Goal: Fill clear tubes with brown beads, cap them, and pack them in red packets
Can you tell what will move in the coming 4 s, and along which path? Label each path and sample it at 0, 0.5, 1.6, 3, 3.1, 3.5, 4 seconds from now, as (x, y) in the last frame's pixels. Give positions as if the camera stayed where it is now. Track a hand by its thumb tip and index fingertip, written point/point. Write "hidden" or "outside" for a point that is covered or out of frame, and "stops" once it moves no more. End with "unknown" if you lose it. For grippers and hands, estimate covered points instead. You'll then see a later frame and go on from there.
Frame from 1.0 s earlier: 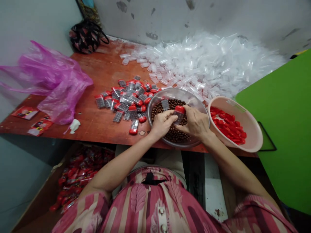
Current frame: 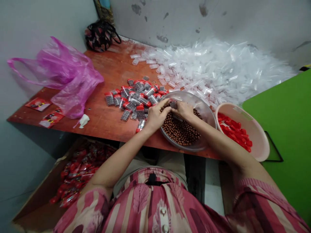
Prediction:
clear tube of brown beads: (173, 105) (188, 126) (188, 119) (186, 121) (187, 121) (186, 120) (183, 116)
left hand: (169, 107)/(171, 99) (168, 111)/(173, 105) (184, 121)/(190, 116) (183, 121)/(189, 119) (183, 122)/(189, 119) (183, 119)/(188, 116) (183, 115)/(185, 111)
right hand: (171, 108)/(176, 105) (191, 128)/(189, 131) (193, 122)/(188, 115) (190, 127)/(190, 124) (190, 126)/(190, 123) (192, 123)/(193, 121) (196, 120)/(197, 121)

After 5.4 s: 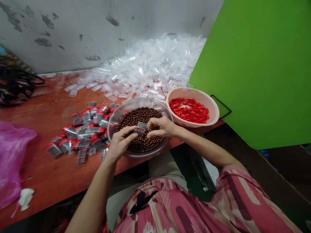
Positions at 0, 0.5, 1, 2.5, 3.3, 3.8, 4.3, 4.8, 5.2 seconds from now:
clear tube of brown beads: (140, 131) (134, 129) (130, 129) (138, 129) (136, 129) (140, 127) (140, 126) (136, 127) (131, 128)
red cap: hidden hidden hidden (136, 120) (139, 121) (140, 120) (142, 119) (144, 118) (139, 114)
left hand: (139, 134)/(139, 129) (134, 130)/(135, 125) (130, 128)/(132, 122) (134, 132)/(138, 126) (133, 132)/(137, 126) (134, 133)/(138, 125) (134, 131)/(137, 124) (134, 132)/(136, 123) (130, 130)/(132, 121)

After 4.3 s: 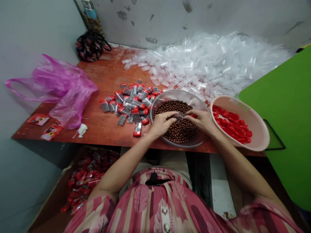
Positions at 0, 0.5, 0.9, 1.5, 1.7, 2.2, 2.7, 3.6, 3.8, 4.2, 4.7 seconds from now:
clear tube of brown beads: (179, 116) (179, 116) (176, 114) (177, 118) (176, 120) (175, 116) (179, 121) (141, 91) hidden hidden hidden
red cap: (192, 111) (195, 111) (191, 105) (182, 115) (179, 119) (178, 110) (183, 118) (144, 86) hidden hidden hidden
clear tube of brown beads: hidden hidden hidden hidden hidden hidden hidden (174, 118) (174, 117) (174, 116) (180, 112)
left hand: (175, 119)/(179, 113) (176, 119)/(179, 112) (176, 116)/(177, 109) (177, 119)/(180, 115) (175, 121)/(180, 118) (175, 115)/(176, 109) (177, 121)/(182, 116) (147, 91)/(145, 79) (157, 103)/(157, 93) (164, 113)/(166, 108) (164, 113)/(167, 109)
right hand: (185, 116)/(184, 115) (195, 101)/(188, 104) (189, 107)/(186, 99) (181, 120)/(181, 113) (178, 122)/(177, 119) (195, 113)/(187, 102) (186, 114)/(177, 113) (179, 116)/(175, 112) (175, 120)/(176, 115) (179, 119)/(174, 115) (182, 114)/(180, 114)

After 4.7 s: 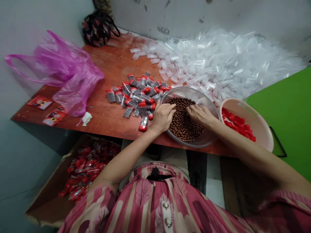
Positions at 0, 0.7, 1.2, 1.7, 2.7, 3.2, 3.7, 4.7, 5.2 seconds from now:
clear tube of brown beads: (189, 110) (189, 110) (194, 116) (192, 118) (190, 113) (195, 114) (190, 118) stops
red cap: hidden hidden hidden hidden hidden (222, 105) (196, 116) (198, 116) (195, 114)
left hand: (174, 110)/(177, 106) (185, 114)/(188, 103) (193, 118)/(194, 112) (192, 120)/(192, 114) (194, 108)/(192, 109) (196, 117)/(196, 112) (190, 120)/(195, 116) (192, 120)/(196, 115) (191, 117)/(194, 113)
right hand: (190, 113)/(187, 112) (190, 118)/(187, 105) (197, 120)/(195, 111) (195, 123)/(197, 120) unknown

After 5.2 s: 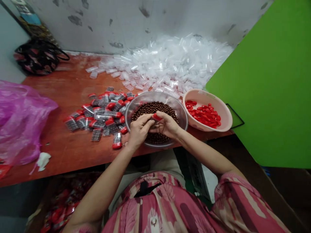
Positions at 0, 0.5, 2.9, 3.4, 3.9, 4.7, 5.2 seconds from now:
clear tube of brown beads: (155, 121) (106, 108) hidden hidden hidden hidden hidden
red cap: (157, 116) (109, 106) hidden hidden hidden hidden hidden
stack of red printed packets: (4, 171) (4, 171) (4, 171) outside outside (91, 156) (90, 153)
left hand: (154, 121)/(156, 116) (113, 109)/(110, 101) outside (6, 169)/outside outside (84, 161)/(73, 155) (41, 164)/(44, 159)
right hand: (155, 112)/(150, 118) (168, 140)/(167, 129) unknown

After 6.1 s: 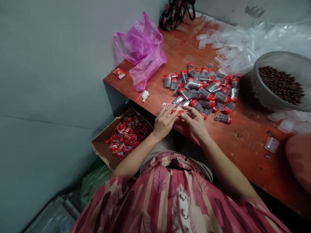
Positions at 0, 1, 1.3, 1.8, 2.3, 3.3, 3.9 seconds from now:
red printed packet: (178, 113) (185, 121) (186, 121) (186, 121) (184, 120) (193, 119) (190, 119)
red-capped tube of beads: hidden (231, 110) (232, 110) (208, 120) (196, 133) (196, 129) (191, 123)
left hand: (177, 117)/(178, 111) (188, 123)/(184, 126) (191, 121)/(185, 124) (191, 118)/(186, 124) (189, 115)/(185, 119) (198, 125)/(196, 126) (198, 126)/(194, 130)
right hand: (182, 114)/(183, 108) (230, 108)/(224, 105) (234, 110)/(230, 109) (205, 120)/(202, 121) (193, 138)/(194, 132) (195, 133)/(201, 129) (192, 133)/(201, 135)

